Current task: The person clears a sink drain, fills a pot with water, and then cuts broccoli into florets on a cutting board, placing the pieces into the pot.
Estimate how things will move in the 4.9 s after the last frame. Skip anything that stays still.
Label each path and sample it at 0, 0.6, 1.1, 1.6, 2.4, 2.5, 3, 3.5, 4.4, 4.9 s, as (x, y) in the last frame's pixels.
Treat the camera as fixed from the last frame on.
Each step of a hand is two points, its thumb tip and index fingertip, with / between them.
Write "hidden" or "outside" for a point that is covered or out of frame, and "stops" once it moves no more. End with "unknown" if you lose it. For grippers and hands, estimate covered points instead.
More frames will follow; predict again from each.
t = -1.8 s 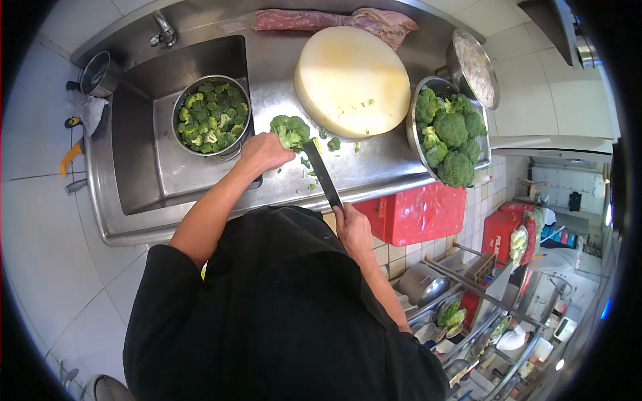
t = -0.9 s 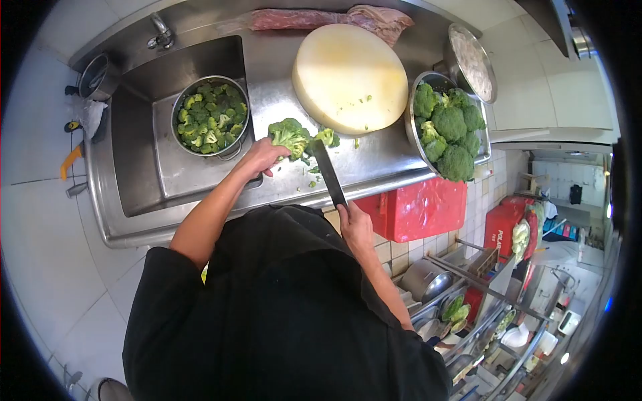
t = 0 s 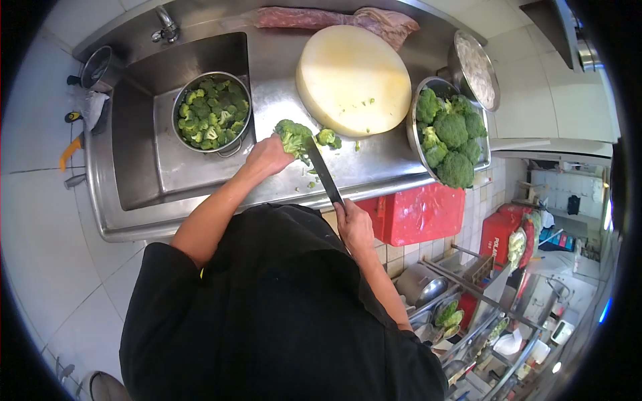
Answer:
cleaver with wooden handle: (327, 180) (326, 181) (325, 178) (334, 178) (343, 184) (346, 185) (327, 178) (347, 182) (327, 173) (333, 174)
broccoli head: (293, 137) (293, 137) (299, 139) (298, 139) (293, 135) (295, 136) (302, 142) (305, 146) (310, 152) (313, 150)
left hand: (292, 154)/(276, 146) (294, 151)/(290, 158) (299, 160)/(289, 154) (289, 160)/(278, 144) (296, 159)/(286, 157) (292, 157)/(281, 151) (286, 158)/(280, 141) (292, 164)/(283, 146) (312, 168)/(298, 158) (303, 165)/(296, 147)
right hand: (338, 205)/(343, 208) (335, 204)/(340, 208) (337, 202)/(341, 202) (341, 203)/(344, 203) (346, 204)/(348, 206) (349, 206)/(351, 210) (339, 203)/(344, 205) (353, 208)/(354, 210) (334, 194)/(337, 190) (340, 199)/(344, 199)

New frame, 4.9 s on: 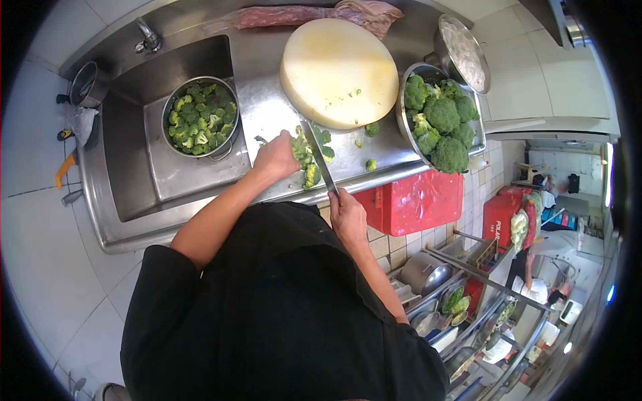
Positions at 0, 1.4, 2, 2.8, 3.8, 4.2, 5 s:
cleaver with wooden handle: (324, 168) (354, 163) (367, 86) (364, 88) (368, 83) (354, 104) (334, 120)
broccoli head: (303, 146) (278, 127) stops
large broccoli floret: hidden hidden hidden (320, 138) (311, 115) (311, 108) (313, 107)
left hand: (293, 161)/(284, 145) (179, 268)/(183, 250) (293, 177)/(283, 149) (320, 145)/(317, 124) (318, 126)/(304, 111) (317, 122)/(307, 107) (321, 117)/(310, 108)
right hand: (332, 193)/(336, 193) (351, 183)/(349, 185) (378, 115)/(374, 102) (374, 151)/(377, 139) (380, 118)/(389, 108) (360, 137)/(362, 135) (344, 151)/(346, 150)

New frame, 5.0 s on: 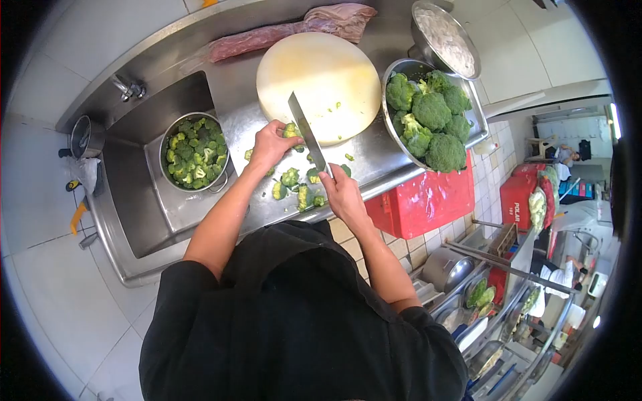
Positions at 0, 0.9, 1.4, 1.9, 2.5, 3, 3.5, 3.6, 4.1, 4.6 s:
cleaver with wooden handle: (312, 142) (322, 117) (346, 107) stops
broccoli head: (249, 154) (249, 154) (249, 154) (249, 154) (249, 154) (249, 154) (249, 154) (249, 154) (248, 167) (226, 178)
large broccoli floret: (291, 131) (192, 149) hidden hidden hidden hidden hidden hidden hidden hidden
handful of broccoli florets: (285, 182) (285, 182) (294, 185) (309, 199) (284, 189) (260, 180) hidden hidden hidden hidden
small bunch of broccoli florets: (314, 175) (314, 175) (314, 175) (321, 185) (330, 187) (305, 183) hidden hidden hidden hidden
broccoli leaf scraps: hidden hidden hidden hidden hidden (284, 186) (284, 186) (284, 186) (270, 182) (271, 188)
left hand: (300, 140)/(289, 133) (201, 149)/(190, 137) (290, 190)/(295, 172) (304, 209)/(315, 193) (319, 166)/(321, 156) (260, 187)/(262, 168) (214, 154)/(198, 143) (250, 164)/(236, 154) (259, 173)/(246, 159) (242, 181)/(229, 170)
right hand: (323, 173)/(327, 170) (331, 149)/(334, 146) (356, 145)/(359, 129) (320, 192)/(322, 179) (322, 193)/(329, 177) (297, 181)/(302, 169) (269, 158)/(277, 150) (285, 168)/(291, 162) (270, 172)/(269, 169) (261, 177)/(262, 174)

